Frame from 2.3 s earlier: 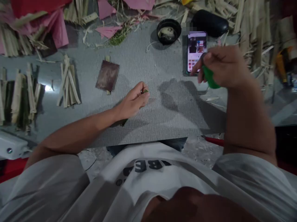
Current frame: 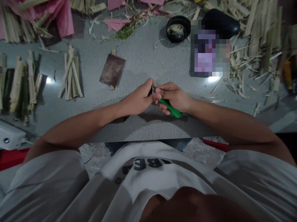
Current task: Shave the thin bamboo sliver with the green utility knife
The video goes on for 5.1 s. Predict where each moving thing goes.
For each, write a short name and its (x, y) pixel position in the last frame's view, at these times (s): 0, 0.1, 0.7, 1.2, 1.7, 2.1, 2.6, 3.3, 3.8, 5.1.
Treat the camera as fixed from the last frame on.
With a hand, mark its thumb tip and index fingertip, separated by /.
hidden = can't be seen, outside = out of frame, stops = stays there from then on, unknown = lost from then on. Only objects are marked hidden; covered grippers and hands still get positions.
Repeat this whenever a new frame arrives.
left hand: (165, 98)/(151, 93) (165, 94)/(151, 93) (167, 93)/(151, 93) (165, 87)/(150, 92) (167, 104)/(150, 93) (166, 94)/(150, 92) (167, 98)/(151, 94) (166, 99)/(150, 94) (165, 97)/(150, 92) (160, 96)/(151, 94)

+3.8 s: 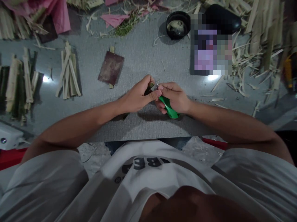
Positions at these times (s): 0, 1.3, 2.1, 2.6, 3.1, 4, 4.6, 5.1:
left hand: (164, 96)/(149, 90) (159, 95)/(150, 93) (160, 95)/(149, 91) (161, 96)/(149, 92) (161, 95)/(149, 90) (165, 107)/(149, 93) (165, 106)/(150, 92) (163, 102)/(150, 92)
right hand: (152, 82)/(158, 98) (153, 82)/(158, 97) (151, 84)/(157, 99) (150, 84)/(157, 99) (153, 81)/(158, 97) (150, 94)/(158, 104) (149, 94)/(158, 104) (149, 89)/(158, 101)

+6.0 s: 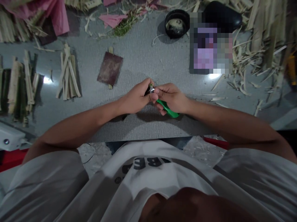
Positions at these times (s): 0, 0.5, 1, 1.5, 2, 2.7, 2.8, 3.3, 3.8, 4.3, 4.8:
green utility knife: (165, 106) (165, 105) (166, 101) (167, 99) (167, 101) (169, 105) (169, 104) (172, 100) (170, 100) stops
thin green bamboo sliver: (148, 90) (148, 89) (148, 89) (147, 89) (146, 91) (141, 100) (141, 93) (140, 93) (139, 94) (142, 103) (143, 103)
left hand: (163, 100)/(148, 92) (162, 98)/(149, 93) (165, 94)/(148, 90) (156, 85)/(146, 91) (155, 85)/(145, 90) (153, 81)/(145, 85) (145, 75)/(140, 79) unknown
right hand: (149, 87)/(155, 101) (148, 87)/(154, 100) (152, 78)/(158, 92) (148, 83)/(157, 88) (147, 83)/(154, 89) (148, 78)/(159, 91) (149, 76)/(161, 90) (154, 70)/(168, 84) (153, 70)/(163, 87) (147, 86)/(158, 94) (146, 82)/(161, 93)

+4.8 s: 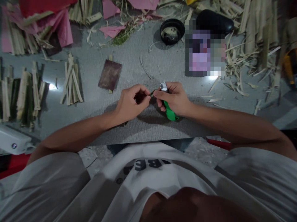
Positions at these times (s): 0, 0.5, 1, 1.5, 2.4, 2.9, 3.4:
thin green bamboo sliver: (142, 106) (141, 108) (143, 103) (145, 101) stops
right hand: (143, 87)/(158, 96) (144, 89)/(156, 95) (146, 89)/(156, 95) (147, 91)/(156, 96) (146, 94)/(155, 97) (153, 87)/(154, 99) (149, 95)/(152, 104)

